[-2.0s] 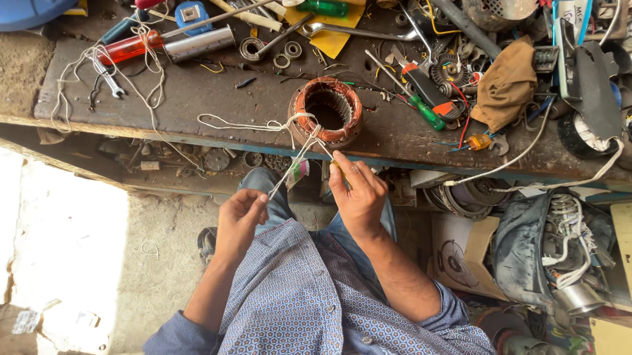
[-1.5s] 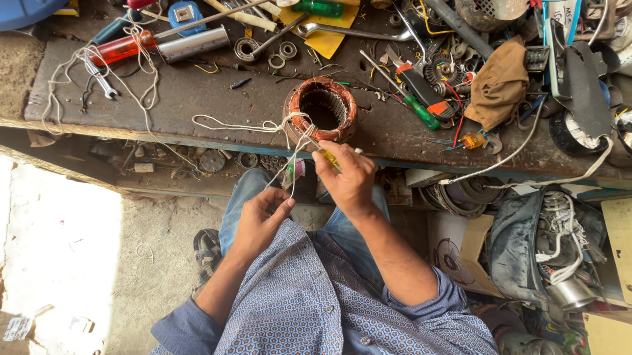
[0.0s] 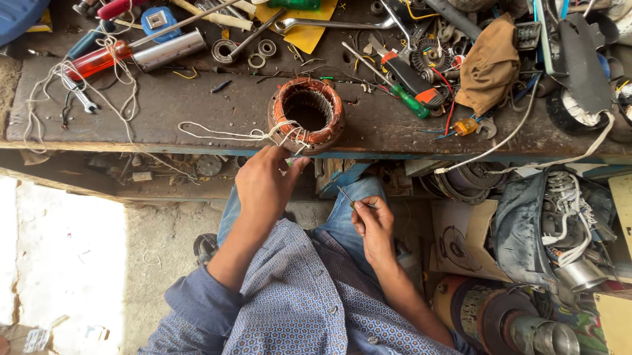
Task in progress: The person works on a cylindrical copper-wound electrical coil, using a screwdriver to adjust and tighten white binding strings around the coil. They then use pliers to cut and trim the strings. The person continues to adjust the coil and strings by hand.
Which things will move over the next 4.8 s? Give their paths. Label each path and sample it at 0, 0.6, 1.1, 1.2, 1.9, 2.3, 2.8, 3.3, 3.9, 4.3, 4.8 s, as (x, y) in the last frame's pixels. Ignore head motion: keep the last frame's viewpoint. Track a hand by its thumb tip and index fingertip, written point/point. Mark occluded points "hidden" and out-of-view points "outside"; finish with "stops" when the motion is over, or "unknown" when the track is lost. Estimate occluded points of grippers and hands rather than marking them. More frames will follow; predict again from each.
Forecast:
yellow-handled screwdriver: (353, 204) (347, 207) (363, 207) (367, 189) (312, 74) (310, 73) (313, 75) (313, 74) (314, 76) (316, 78) (320, 79)
white binding string: (276, 135) (277, 137) (279, 137) (280, 134) (278, 132) (273, 133) (283, 138) (294, 137) (294, 140) (297, 138) (291, 137)
left hand: (306, 160)/(288, 160) (307, 172)/(310, 174) (293, 150)/(300, 171) (291, 148)/(295, 170) (282, 170)/(280, 191) (275, 167)/(272, 182) (272, 123)/(257, 117) (292, 144)/(279, 144) (282, 137)/(279, 133) (259, 51)/(247, 26) (164, 108)/(113, 83)
right hand: (356, 199)/(358, 198) (350, 201)/(351, 202) (366, 203)/(367, 201) (365, 193)/(372, 184) (310, 79)/(316, 65) (308, 76)/(316, 64) (308, 78)/(316, 67) (309, 78)/(316, 68) (308, 80)/(314, 70) (310, 81)/(315, 70) (315, 81)/(320, 71)

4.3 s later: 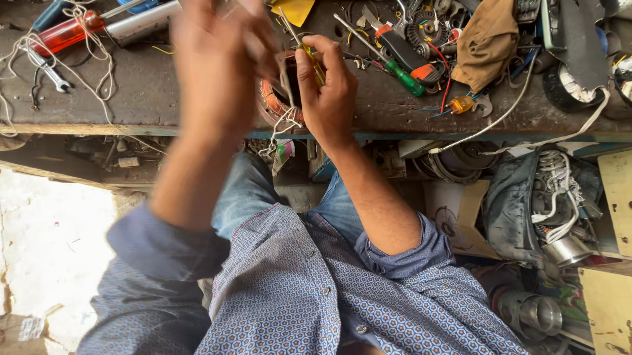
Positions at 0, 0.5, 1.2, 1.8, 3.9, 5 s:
yellow-handled screwdriver: (306, 51) (310, 52) (308, 52) (307, 52) (330, 154) (399, 216)
left hand: (242, 18)/outside (136, 81)/(72, 50) (282, 112)/(279, 104) (281, 114)/(274, 110) unknown
right hand: (300, 54)/(305, 42) (304, 54)/(310, 43) (302, 57)/(309, 45) (304, 56)/(311, 44) (299, 172)/(303, 172) (396, 213)/(390, 201)

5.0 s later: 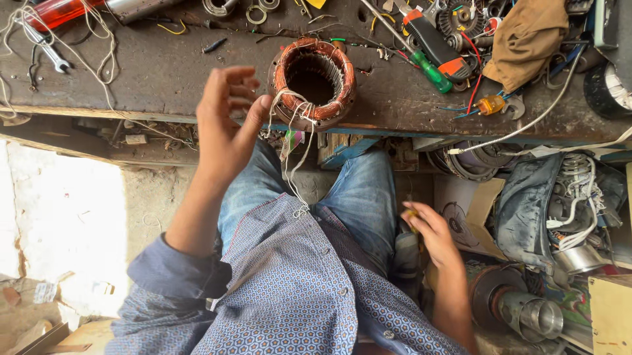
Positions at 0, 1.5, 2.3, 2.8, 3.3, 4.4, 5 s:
yellow-handled screwdriver: (410, 217) (338, 165) (364, 171) (348, 161) (364, 196) (354, 170) (321, 89)
white binding string: (296, 116) (302, 126) (310, 120) (313, 117) (316, 119) (298, 96) (297, 91)
left hand: (264, 95)/(250, 75) (248, 78)/(251, 95) (214, 54)/(221, 72) outside (292, 18)/outside (271, 75)/(278, 90) (254, 49)/(266, 65)
right hand: (407, 214)/(402, 201) (314, 159)/(313, 149) (352, 157)/(333, 165) (347, 135)/(337, 154) (346, 179)/(336, 186) (348, 181)/(350, 158) (317, 96)/(313, 83)

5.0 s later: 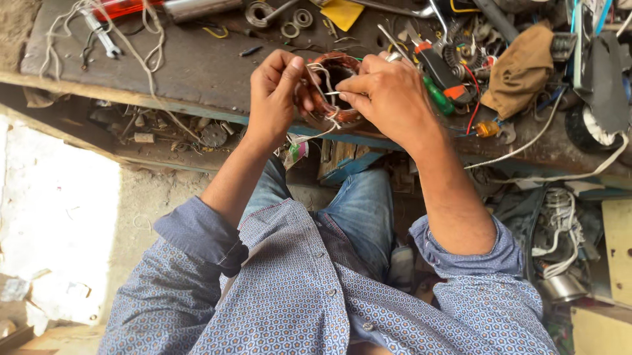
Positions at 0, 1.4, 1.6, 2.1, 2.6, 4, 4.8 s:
yellow-handled screwdriver: (348, 94) (346, 129) (347, 130) (334, 125) (342, 121) (354, 151) (342, 155)
white binding string: (326, 94) (311, 107) (322, 112) stops
left hand: (297, 52)/(304, 67) (315, 134)/(309, 129) (279, 111)/(275, 107) (235, 48)/(229, 54) (237, 47)/(230, 59) (245, 49)/(236, 58) (311, 143)/(318, 62)
right hand: (343, 100)/(341, 88) (350, 141)/(352, 125) (351, 145)/(352, 128) (335, 136)/(334, 121) (349, 126)/(345, 119) (346, 146)/(352, 137) (334, 155)/(339, 152)

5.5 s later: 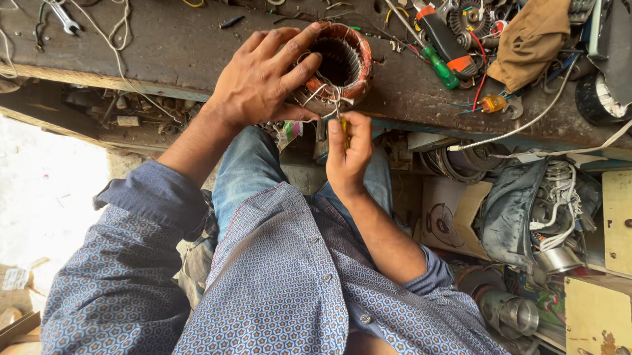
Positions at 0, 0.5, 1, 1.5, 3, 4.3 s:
yellow-handled screwdriver: (343, 124) (334, 121) (363, 115) (344, 75) (333, 90) (407, 145)
left hand: (323, 120)/(326, 48) (321, 117)/(324, 47) (323, 118)/(321, 51) (305, 115)/(314, 47) (311, 120)/(307, 48) (352, 126)/(356, 86)
right hand: (334, 124)/(340, 120) (327, 118)/(312, 136) (348, 116)/(360, 128) (337, 9)/(349, 26) (387, 79)/(369, 95) (433, 111)/(413, 133)

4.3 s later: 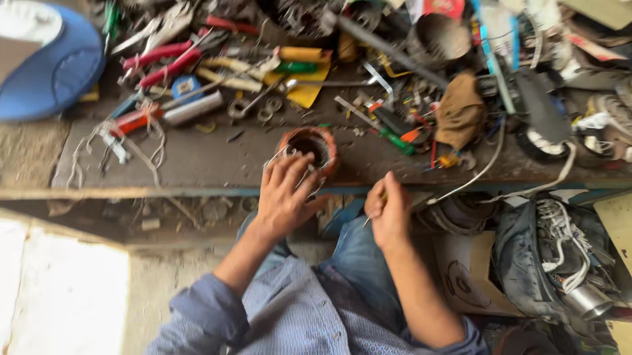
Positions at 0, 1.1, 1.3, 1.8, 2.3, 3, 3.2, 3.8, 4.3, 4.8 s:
yellow-handled screwdriver: (379, 202) (350, 147) (344, 132) stops
white binding string: (284, 153) (309, 159) (309, 167) (287, 155) (302, 165) (304, 165) (300, 168) (298, 167) (299, 165) (301, 163)
orange and black utility knife: (393, 121) (393, 121) (386, 116) (403, 125) (362, 213) (358, 219) (354, 209) (341, 198) (351, 208) (349, 208)
left hand: (329, 194)/(324, 164) (310, 194)/(318, 172) (297, 185)/(294, 174) (314, 187)/(323, 169) (314, 188)/(313, 182) (321, 184)/(312, 189) (320, 188)/(310, 194) (316, 188)/(310, 191) stops
right hand: (392, 173)/(382, 192) (350, 154)/(352, 131) (383, 129)/(392, 115) (396, 133)/(405, 127) (365, 229)/(359, 211) (356, 232)/(356, 216) (350, 220)/(355, 201) (335, 206)/(343, 185) (345, 215)/(353, 197) (345, 215)/(352, 193)

